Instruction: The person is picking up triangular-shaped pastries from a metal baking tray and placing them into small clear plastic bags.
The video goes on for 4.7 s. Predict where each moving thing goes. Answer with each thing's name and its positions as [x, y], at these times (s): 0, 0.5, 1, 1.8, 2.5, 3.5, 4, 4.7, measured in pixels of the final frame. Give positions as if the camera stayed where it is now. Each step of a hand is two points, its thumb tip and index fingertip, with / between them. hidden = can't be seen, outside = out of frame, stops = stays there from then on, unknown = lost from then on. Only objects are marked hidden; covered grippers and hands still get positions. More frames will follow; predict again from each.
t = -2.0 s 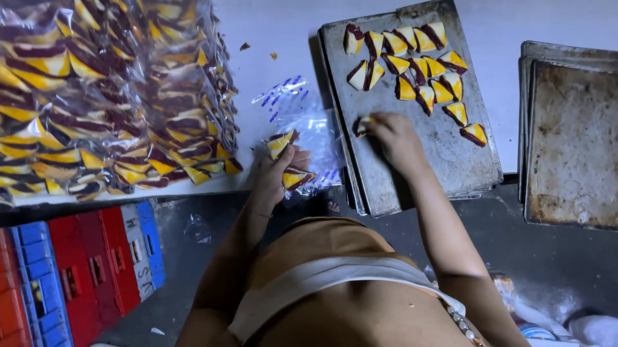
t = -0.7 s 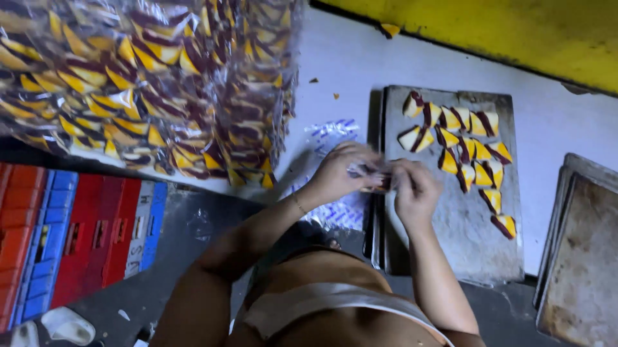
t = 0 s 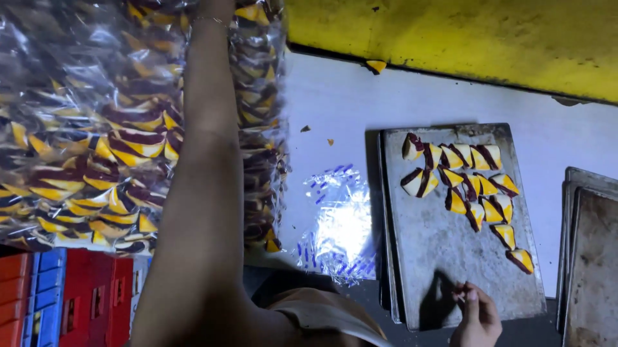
clear plastic bag: hidden [344, 223] [352, 236] [356, 239] [360, 242] [379, 258] [356, 224] [374, 228]
yellow and purple triangular pastry: [412, 181] [412, 181] [412, 181] [412, 181] [436, 225] [399, 296] [343, 239] [365, 251]
yellow and purple triangular pastry: [475, 215] [475, 215] [475, 215] [475, 215] [475, 215] [405, 302] [346, 236] [370, 249]
yellow and purple triangular pastry: [520, 260] [520, 260] [520, 260] [520, 260] [520, 260] [520, 260] [520, 260] [521, 247]
right hand: [476, 292]/[472, 287] [446, 264]/[441, 258] [364, 240]/[359, 234] [384, 222]/[389, 234] [446, 232]/[456, 222] [402, 303]/[401, 293] [409, 217]/[398, 204] [501, 245]/[515, 242]

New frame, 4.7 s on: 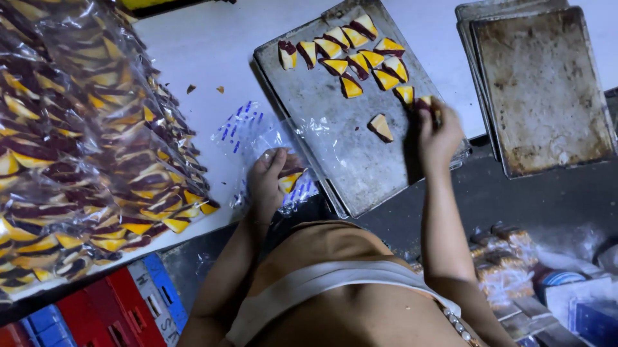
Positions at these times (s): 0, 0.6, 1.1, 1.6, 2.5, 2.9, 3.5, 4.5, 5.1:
clear plastic bag: [297, 154] [331, 189] [278, 186] [277, 170] [275, 155] [246, 148] [251, 139] hidden hidden
clear plastic bag: hidden hidden hidden hidden hidden hidden hidden [260, 168] [273, 179]
yellow and purple triangular pastry: [290, 177] [340, 199] [285, 205] [274, 191] [277, 179] [264, 171] hidden hidden hidden
yellow and purple triangular pastry: [292, 173] [342, 195] [287, 202] [277, 187] [280, 177] [266, 168] hidden hidden hidden
yellow and purple triangular pastry: [380, 127] [319, 168] [259, 180] [254, 162] [265, 143] [237, 134] hidden hidden hidden
yellow and purple triangular pastry: [427, 104] [321, 175] [258, 186] [250, 167] [260, 149] [227, 140] hidden hidden hidden
yellow and purple triangular pastry: [351, 87] [351, 87] [339, 104] [343, 108] [295, 148] [260, 154] hidden hidden hidden
yellow and purple triangular pastry: [385, 80] [385, 80] [385, 80] [380, 80] [295, 150] [256, 156] hidden hidden hidden
left hand: [280, 150]/[284, 151] [337, 169]/[328, 166] [278, 180]/[276, 182] [265, 162]/[264, 161] [276, 149]/[272, 138] [250, 129]/[255, 125] [253, 138]/[251, 130] [245, 149]/[252, 139] [260, 172]/[256, 170]
right hand: [414, 113]/[424, 103] [336, 171]/[334, 162] [354, 87]/[363, 76] [373, 90]/[381, 79] [301, 147]/[307, 122] [269, 167]/[260, 139] [255, 119]/[254, 121] [357, 140]/[354, 138] [277, 164]/[270, 164]

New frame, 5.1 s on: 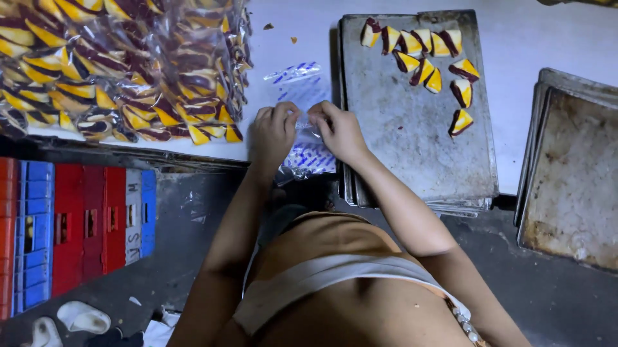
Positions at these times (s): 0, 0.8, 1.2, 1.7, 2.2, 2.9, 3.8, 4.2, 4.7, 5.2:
clear plastic bag: [305, 127] [303, 110] [308, 101] [317, 122] [337, 131] [309, 121] [308, 104] [324, 121] [316, 138] [310, 136]
yellow and purple triangular pastry: [406, 63] [401, 61] [399, 98] [394, 99] [348, 157] [291, 141] [290, 123] [312, 144] [311, 165] [302, 163]
yellow and purple triangular pastry: [461, 121] [461, 121] [461, 121] [396, 95] [352, 156] [294, 138] [293, 120] [316, 140] [315, 162] [306, 159]
yellow and purple triangular pastry: [421, 72] [421, 72] [421, 72] [421, 72] [421, 72] [418, 57] [400, 83] [376, 113] [296, 130] [291, 126]
yellow and purple triangular pastry: [434, 80] [434, 80] [434, 80] [434, 80] [434, 80] [427, 53] [404, 83] [380, 112] [294, 133] [288, 129]
yellow and purple triangular pastry: [464, 69] [464, 69] [464, 69] [464, 69] [464, 69] [464, 69] [464, 69] [464, 69] [417, 89] [403, 86]
yellow and purple triangular pastry: [462, 93] [462, 93] [462, 93] [462, 93] [462, 93] [462, 93] [462, 93] [462, 93] [462, 93] [447, 85]
left hand: [297, 113]/[295, 110] [284, 102]/[298, 101] [295, 104]/[320, 100] [321, 120]/[341, 112] [369, 135]/[374, 126] [295, 110]/[294, 115] [295, 91]/[297, 98] [323, 112]/[323, 118] [312, 133]/[314, 132] [304, 131]/[306, 129]
right hand: [315, 118]/[308, 114] [395, 88]/[404, 62] [395, 106]/[403, 100] [392, 107]/[401, 94] [354, 170]/[355, 157] [412, 74]/[408, 62] [394, 89]/[394, 76] [374, 123]/[387, 108] [410, 101]/[422, 88] [426, 91]/[441, 86]

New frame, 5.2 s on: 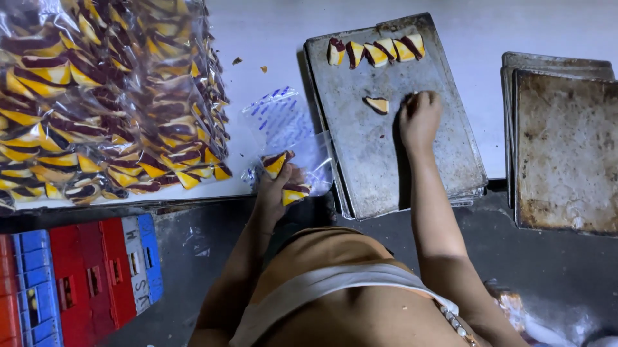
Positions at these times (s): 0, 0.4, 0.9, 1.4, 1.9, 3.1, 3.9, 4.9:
clear plastic bag: [297, 169] [289, 145] [282, 129] [271, 100] outside hidden hidden hidden
clear plastic bag: hidden hidden hidden hidden [252, 134] [286, 159] [279, 152] [286, 154]
yellow and purple triangular pastry: [295, 195] [284, 171] [294, 156] hidden hidden hidden hidden hidden
yellow and purple triangular pastry: [297, 191] [285, 166] [293, 150] hidden hidden hidden hidden hidden
yellow and purple triangular pastry: [277, 162] [268, 133] [276, 115] [252, 101] hidden hidden hidden hidden
yellow and purple triangular pastry: [275, 166] [266, 137] [274, 119] [252, 105] hidden hidden hidden hidden
yellow and purple triangular pastry: [377, 104] [397, 102] [286, 133] [282, 107] hidden hidden hidden hidden
yellow and purple triangular pastry: [417, 99] [402, 100] [279, 127] [272, 97] hidden hidden hidden hidden
yellow and purple triangular pastry: [335, 51] [335, 51] [335, 51] [335, 51] [335, 51] [335, 51] [331, 50] [341, 103]
yellow and purple triangular pastry: [354, 54] [354, 54] [354, 54] [354, 54] [354, 54] [354, 54] [350, 52] [352, 90]
left hand: [291, 164]/[292, 162] [278, 136]/[284, 138] [290, 119]/[290, 111] [269, 101]/[255, 81] outside [287, 155]/[281, 151] [261, 151]/[272, 149] [270, 158]/[289, 147]
right hand: [399, 105]/[412, 98] [386, 105]/[403, 100] [292, 125]/[288, 117] [299, 85]/[300, 91] [326, 99]/[322, 99] [294, 159]/[289, 151] [325, 72]/[322, 61] [355, 98]/[357, 81]

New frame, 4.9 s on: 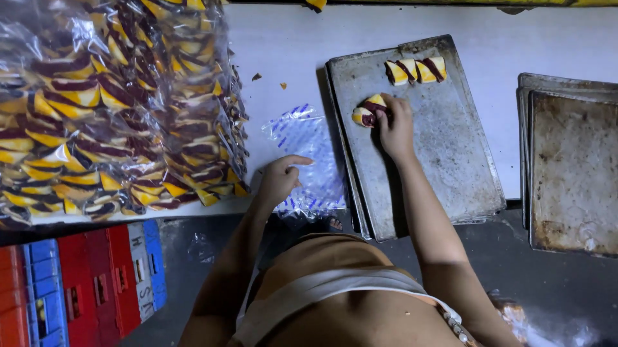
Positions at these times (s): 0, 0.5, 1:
clear plastic bag: [311, 169] [319, 173] [333, 180]
yellow and purple triangular pastry: [364, 117] [359, 135] [351, 202]
yellow and purple triangular pastry: [376, 104] [361, 130] [352, 198]
left hand: [294, 172]/[313, 161] [333, 157]/[338, 150] [357, 169]/[346, 153]
right hand: [378, 112]/[380, 94] [360, 145]/[363, 128] [356, 207]/[354, 193]

